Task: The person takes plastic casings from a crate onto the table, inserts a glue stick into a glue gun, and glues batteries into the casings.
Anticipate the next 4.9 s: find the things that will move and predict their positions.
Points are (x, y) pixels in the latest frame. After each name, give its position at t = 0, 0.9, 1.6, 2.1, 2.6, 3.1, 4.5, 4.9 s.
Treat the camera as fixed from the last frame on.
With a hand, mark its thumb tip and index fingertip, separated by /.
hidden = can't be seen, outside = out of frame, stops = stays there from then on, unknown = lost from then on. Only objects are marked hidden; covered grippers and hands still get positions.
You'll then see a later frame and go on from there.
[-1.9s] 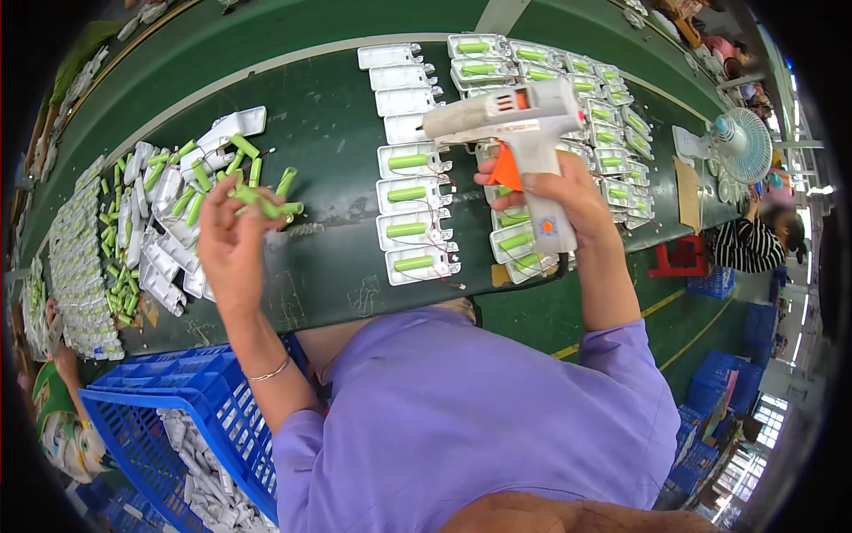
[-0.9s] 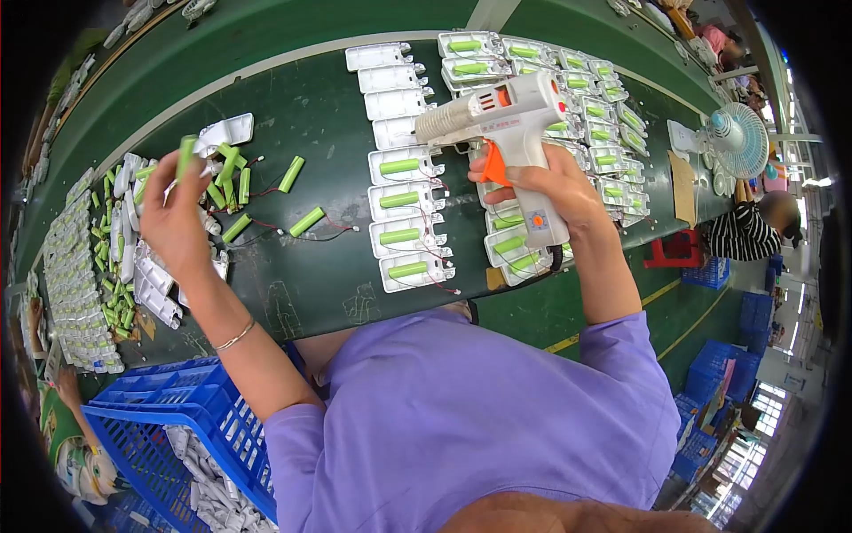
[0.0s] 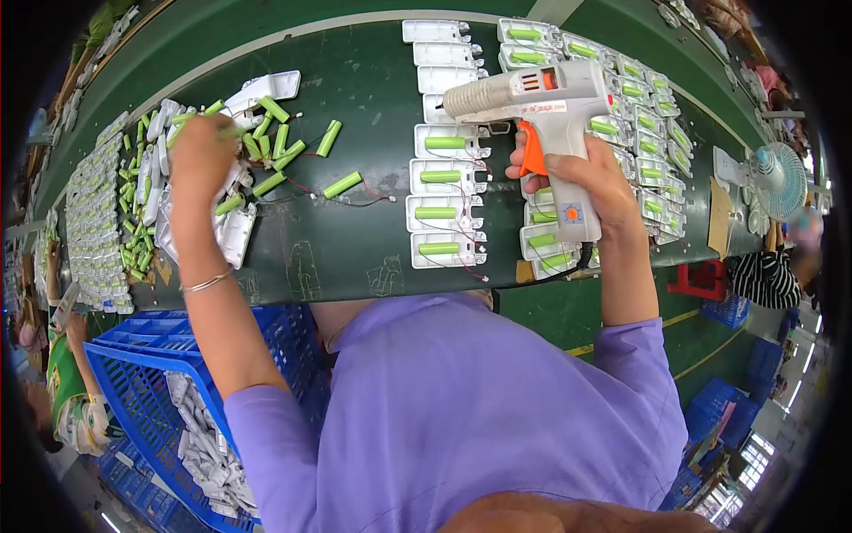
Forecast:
white hot glue gun: (552, 109) (586, 119) (627, 118) (657, 128) (711, 176) (720, 189) (651, 224) (514, 202)
translucent glue stick: hidden hidden hidden hidden hidden hidden (671, 293) (588, 285)
green battery with wire: (342, 185) (343, 157) (460, 108) (454, 111) stops
left hand: (225, 139)/(226, 121) (341, 166)/(331, 159) (452, 112)/(449, 102) outside unknown
right hand: (554, 159)/(524, 135) (587, 173)/(550, 139) (625, 164)/(591, 131) (656, 195)/(613, 141) (700, 250)/(670, 179) (707, 247)/(686, 189) (636, 264)/(584, 240) (471, 287)/(444, 228)

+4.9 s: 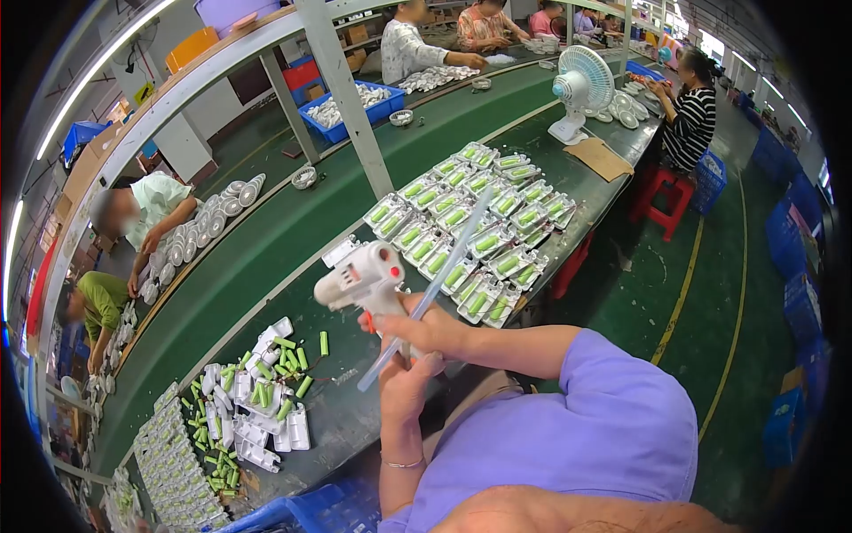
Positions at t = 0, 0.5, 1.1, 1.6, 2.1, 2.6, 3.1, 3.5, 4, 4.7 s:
white hot glue gun: (373, 282) (289, 352) (251, 353) (259, 359) (270, 345) (271, 335) (290, 314) (296, 312) (322, 308) (362, 299)
translucent glue stick: (439, 282) (393, 329) (382, 359) (371, 388) (388, 379) (391, 370) (393, 362) (411, 283) (453, 232) (492, 219)
left hand: (434, 352)/(414, 322) (375, 377)/(337, 340) (345, 366)/(316, 357) (336, 375)/(304, 365) (350, 364)/(317, 356) (347, 354)/(315, 347) (364, 346)/(335, 333) (371, 337)/(337, 317) (390, 341)/(369, 327) (427, 339)/(401, 324)
right hand: (376, 320)/(362, 314) (400, 350)/(399, 353) (247, 454)/(234, 453) outside (315, 513)/(305, 518) (368, 416)/(355, 422) (391, 333)/(396, 339) (428, 316)/(434, 315) (428, 247)/(414, 237) (442, 238)/(431, 237)

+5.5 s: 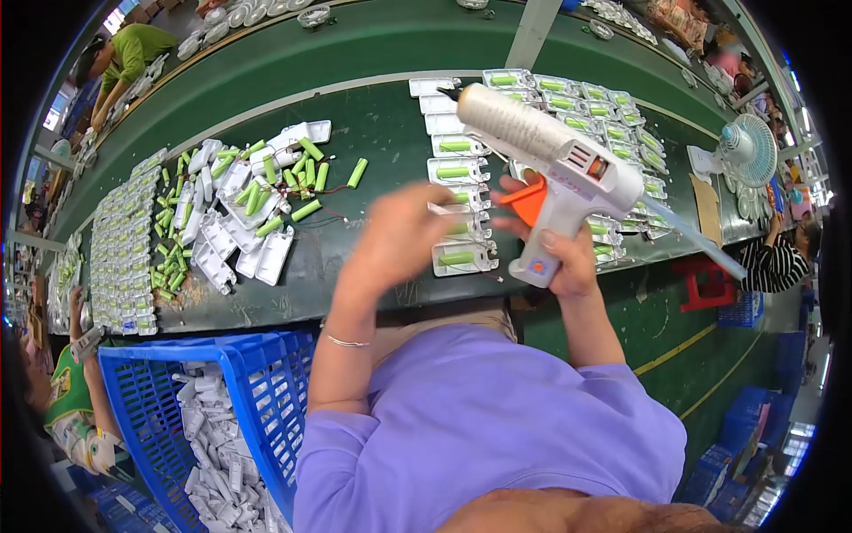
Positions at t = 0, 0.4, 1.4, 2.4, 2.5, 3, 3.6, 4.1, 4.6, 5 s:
white hot glue gun: (575, 171) (579, 142) (503, 98) (573, 98) (574, 98) (570, 90) (548, 79) (541, 79) (487, 68) (505, 70)
translucent glue stick: (686, 232) (668, 162) (609, 40) (665, 83) (665, 83) (656, 78) (645, 57) (640, 51) (578, 8) (601, 15)
green battery with wire: (357, 172) (380, 185) (359, 173) (453, 122) stops
green battery with wire: hidden hidden hidden hidden hidden hidden (263, 126) (354, 139) (353, 111) (375, 93)
green battery with wire: hidden hidden hidden hidden hidden hidden (263, 143) (299, 107) stops
left hand: (457, 216)/(449, 208) (370, 189)/(372, 181) (362, 177)/(352, 167) (449, 125)/(447, 119) (450, 125)/(446, 119) (316, 130)/(294, 143) (258, 130)/(268, 130) (360, 149)/(362, 138) (360, 120)/(352, 119) (375, 102)/(370, 99)
right hand: (549, 234)/(529, 171) (580, 191)/(548, 162) (504, 141)/(495, 137) (573, 130)/(552, 119) (574, 130)/(552, 119) (571, 125)/(546, 114) (552, 117)/(528, 106) (545, 116)/(520, 103) (488, 103)/(480, 105) (507, 107)/(498, 104)

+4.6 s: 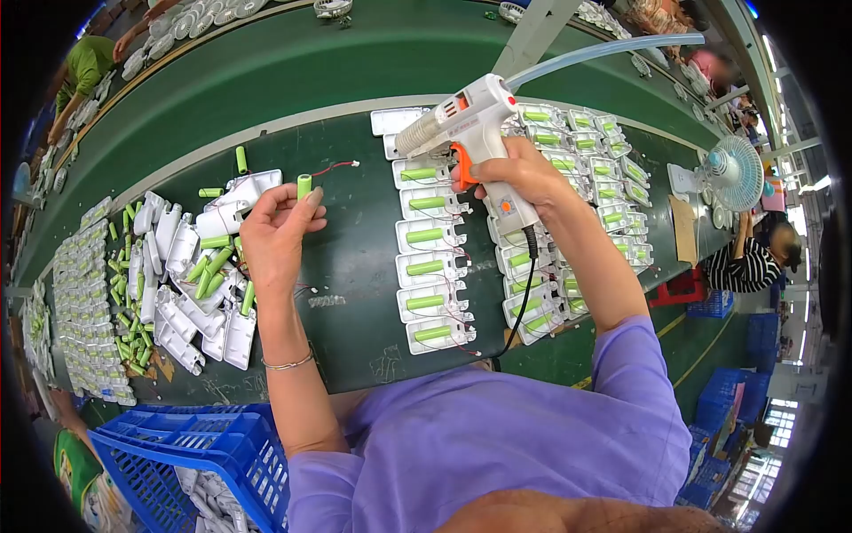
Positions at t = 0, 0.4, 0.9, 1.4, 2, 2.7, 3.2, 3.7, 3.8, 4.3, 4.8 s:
white hot glue gun: (473, 120) (494, 119) (547, 122) (552, 120) (538, 102) (536, 123) (544, 142) (533, 140) stops
translucent glue stick: (602, 49) (626, 60) (669, 107) (673, 108) (670, 91) (681, 167) (683, 173) (667, 162) (666, 160) (644, 167) (646, 174)
green battery with wire: (305, 188) (330, 162) (412, 140) (408, 147) stops
green battery with wire: (241, 160) (241, 160) (241, 160) (241, 160) (274, 107) (431, 212) (423, 228) (431, 230) (424, 229) (436, 241) (409, 195)
left hand: (314, 194)/(304, 187) (331, 168)/(325, 160) (410, 143)/(404, 135) (318, 95)/(310, 98) (280, 116)/(282, 101) (444, 221)/(432, 208) (446, 239)/(437, 228) (448, 241)/(445, 233) (446, 241)/(443, 233) (459, 258)/(460, 245) (421, 201)/(410, 193)
right hand: (473, 171)/(461, 165) (495, 172)/(481, 160) (544, 167)/(520, 146) (555, 172)/(525, 146) (541, 156)/(507, 126) (530, 196)/(477, 137) (544, 227)/(483, 158) (538, 218)/(480, 156) (534, 220)/(479, 157) (544, 222)/(478, 160) (535, 204)/(488, 156)

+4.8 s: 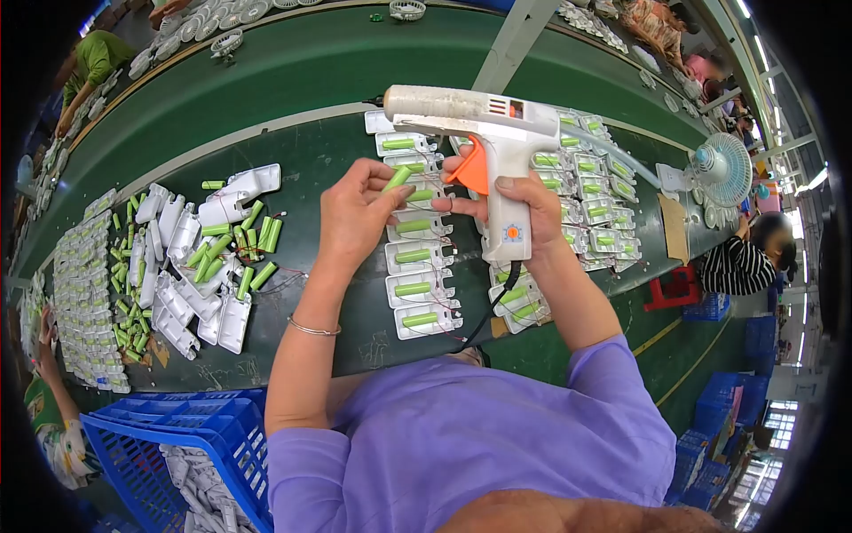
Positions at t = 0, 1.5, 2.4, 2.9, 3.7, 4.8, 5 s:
white hot glue gun: (503, 128) (548, 73) (462, 98) (461, 98) (461, 97) (463, 97) (486, 105)
translucent glue stick: (612, 151) (660, 58) (580, 36) (582, 46) (579, 45) (582, 40) (615, 66)
green battery with wire: (395, 181) (392, 117) stops
left hand: (407, 187)/(397, 180) (384, 122)/(382, 115) (377, 133)/(380, 122) (373, 135)/(380, 124) (374, 134)/(380, 127) (375, 134)/(383, 126) (382, 135)/(386, 117)
right hand: (507, 182)/(466, 143) (554, 110)/(520, 91) (468, 142)/(454, 132) (462, 139)/(451, 135) (460, 139)/(452, 132) (467, 139)/(453, 131) (490, 152)/(468, 131)

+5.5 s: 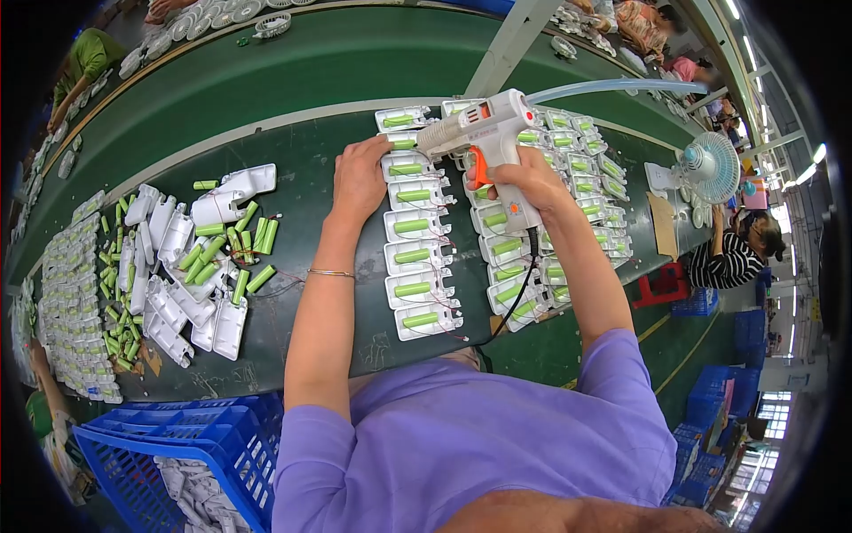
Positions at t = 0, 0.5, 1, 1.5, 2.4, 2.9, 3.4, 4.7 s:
white hot glue gun: (487, 128) (484, 127) (481, 118) (503, 147) (492, 145) (500, 155) (512, 186) (521, 218)
translucent glue stick: (615, 84) (612, 82) (611, 81) (635, 103) (622, 100) (628, 101) (645, 140) (649, 169)
left hand: (374, 160)/(389, 145) (377, 160)/(388, 147) (377, 157)/(388, 145) (374, 174)/(387, 155) (378, 189)/(393, 171) (387, 187)/(401, 169) (383, 217)/(399, 195) (377, 233)/(394, 213)
right hand: (492, 173)/(476, 162) (486, 170)/(474, 165) (483, 163)/(465, 151) (514, 199)/(489, 179) (496, 195)/(482, 185) (511, 206)/(487, 189) (520, 241)/(500, 223) (535, 277)/(506, 249)

